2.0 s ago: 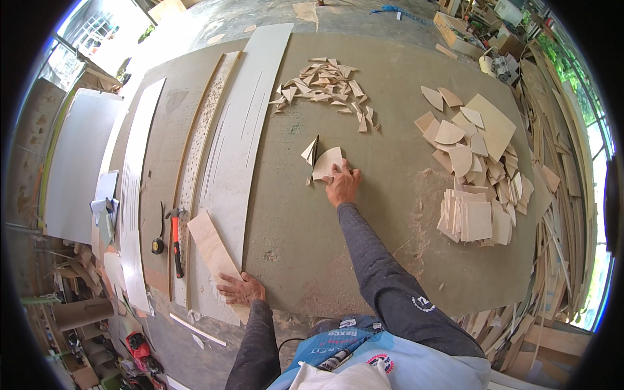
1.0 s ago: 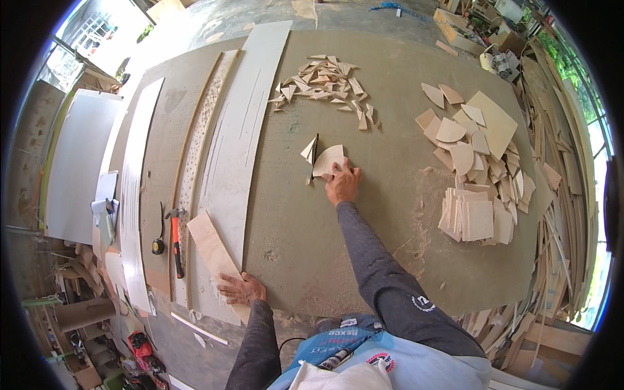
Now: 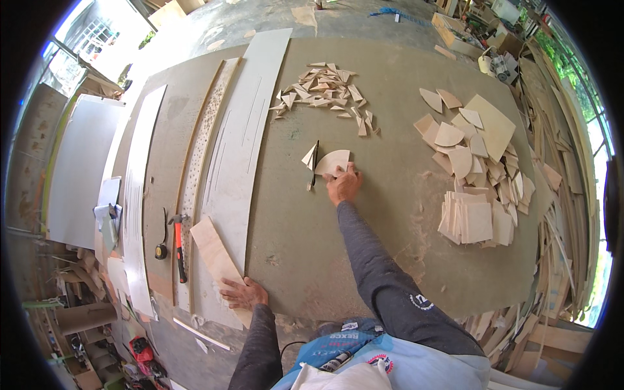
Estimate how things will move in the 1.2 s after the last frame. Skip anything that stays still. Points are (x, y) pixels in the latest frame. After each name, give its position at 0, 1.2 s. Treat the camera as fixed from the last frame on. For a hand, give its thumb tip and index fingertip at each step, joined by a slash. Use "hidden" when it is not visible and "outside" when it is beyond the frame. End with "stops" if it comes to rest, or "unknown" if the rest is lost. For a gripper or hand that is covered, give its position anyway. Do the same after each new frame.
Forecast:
small plywood piece: (333, 164) (380, 219)
rectangular plywood strip: (221, 268) (263, 187)
left hand: (245, 279)/(221, 280) (276, 204)/(262, 183)
right hand: (326, 177)/(336, 171) (375, 236)/(390, 234)

